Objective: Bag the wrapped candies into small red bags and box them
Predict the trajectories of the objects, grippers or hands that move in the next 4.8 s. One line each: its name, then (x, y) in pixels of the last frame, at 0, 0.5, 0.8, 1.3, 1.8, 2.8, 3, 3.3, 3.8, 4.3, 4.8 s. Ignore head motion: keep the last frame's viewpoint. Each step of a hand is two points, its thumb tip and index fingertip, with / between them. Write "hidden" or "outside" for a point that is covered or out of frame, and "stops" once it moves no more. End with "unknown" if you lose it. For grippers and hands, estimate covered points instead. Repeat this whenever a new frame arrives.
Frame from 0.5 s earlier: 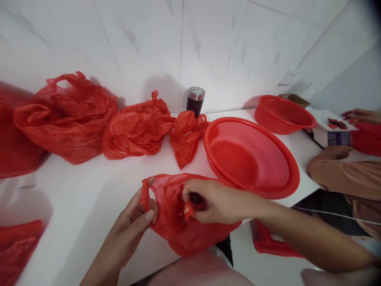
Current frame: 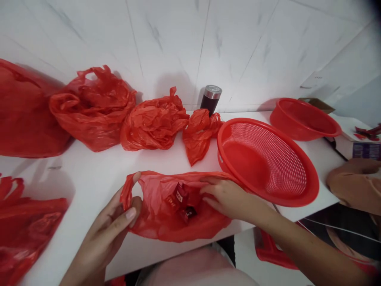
small red plastic bag: (176, 207) (171, 203) (172, 206) (163, 204) hidden (144, 204) (159, 202) (156, 203) (121, 208) (127, 205) (151, 201)
red and white wrapped candies: (177, 196) (171, 190) (173, 192) hidden hidden hidden hidden hidden hidden hidden hidden
left hand: (138, 202)/(138, 176) (131, 199)/(130, 174) (122, 206)/(128, 193) unknown
right hand: (205, 201)/(197, 198) (186, 216)/(175, 187) (219, 235)/(204, 211) (256, 173)/(246, 178) (241, 133)/(221, 128) (161, 142)/(147, 134) (155, 152)/(144, 146) (175, 159)/(187, 169) (144, 187)/(146, 167) (155, 158)/(150, 153) (157, 166)/(154, 170)

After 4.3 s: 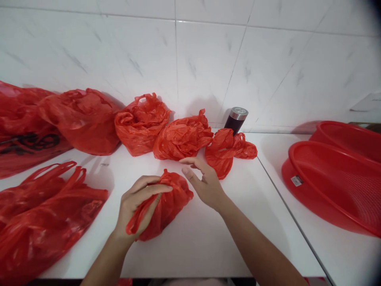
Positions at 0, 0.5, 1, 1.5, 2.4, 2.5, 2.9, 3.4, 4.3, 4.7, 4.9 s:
small red plastic bag: (162, 204) (179, 208) (183, 198) (188, 206) (190, 196) (190, 196) (185, 200) (195, 210) (187, 212) (186, 207) (189, 207)
left hand: (161, 193)/(171, 190) (172, 198)/(184, 194) (147, 189)/(156, 188) (178, 181)/(176, 190) (181, 169)/(178, 172) (181, 169)/(178, 173) (170, 171)/(169, 183) (191, 201)/(192, 198) (171, 179)/(177, 186) (161, 179)/(164, 193) (160, 183)/(161, 186)
right hand: (185, 169)/(180, 163) (184, 176)/(181, 179) (209, 169)/(209, 170) (200, 197)/(199, 195) (207, 187)/(203, 188) (206, 187)/(204, 188) (206, 188)/(203, 193) (215, 184)/(211, 192) (211, 186)/(211, 192) (216, 179)/(217, 185) (219, 178)/(219, 184)

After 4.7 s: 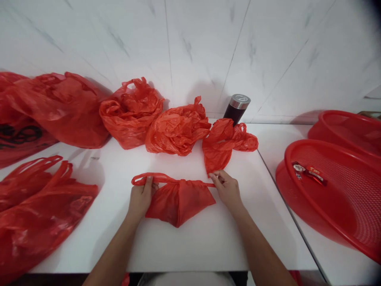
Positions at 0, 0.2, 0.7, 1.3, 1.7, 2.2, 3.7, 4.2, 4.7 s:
small red plastic bag: (180, 202) (183, 202) (180, 204) (184, 208) (188, 209) (184, 213) (78, 207) stops
left hand: (152, 175)/(157, 188) (151, 179)/(153, 181) (199, 192)/(203, 193) (187, 205)/(192, 191) (178, 206)/(178, 194) (165, 203)/(154, 221) (119, 210)/(118, 201) (130, 211)/(133, 197) (164, 213)/(169, 201)
right hand: (212, 175)/(212, 179) (214, 173)/(215, 179) (216, 178)/(216, 184) (214, 145)/(214, 152) (208, 171)/(212, 159) (205, 170)/(204, 183) unknown

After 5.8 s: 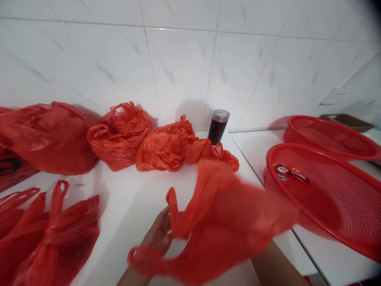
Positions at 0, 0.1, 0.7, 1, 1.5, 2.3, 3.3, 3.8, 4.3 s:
small red plastic bag: (205, 235) (205, 253) (194, 220) (183, 185) (192, 192) (211, 206) (198, 240) (204, 234) (209, 229)
bunch of wrapped candies: (292, 172) (292, 172) (292, 172) (292, 172) (292, 172) (292, 172) (282, 173) (279, 173) (305, 159)
left hand: (167, 230)/(175, 207) (166, 224)/(180, 209) (162, 217)/(153, 192) (132, 207)/(108, 185) (189, 228)/(198, 223) (156, 200)/(169, 193) (157, 222)/(159, 193) unknown

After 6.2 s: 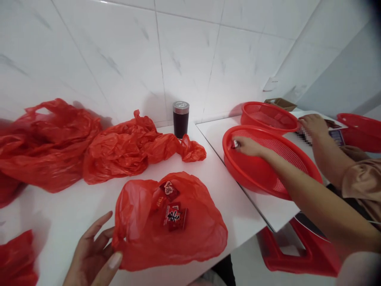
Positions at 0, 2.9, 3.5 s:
bunch of wrapped candies: (171, 205) outside hidden

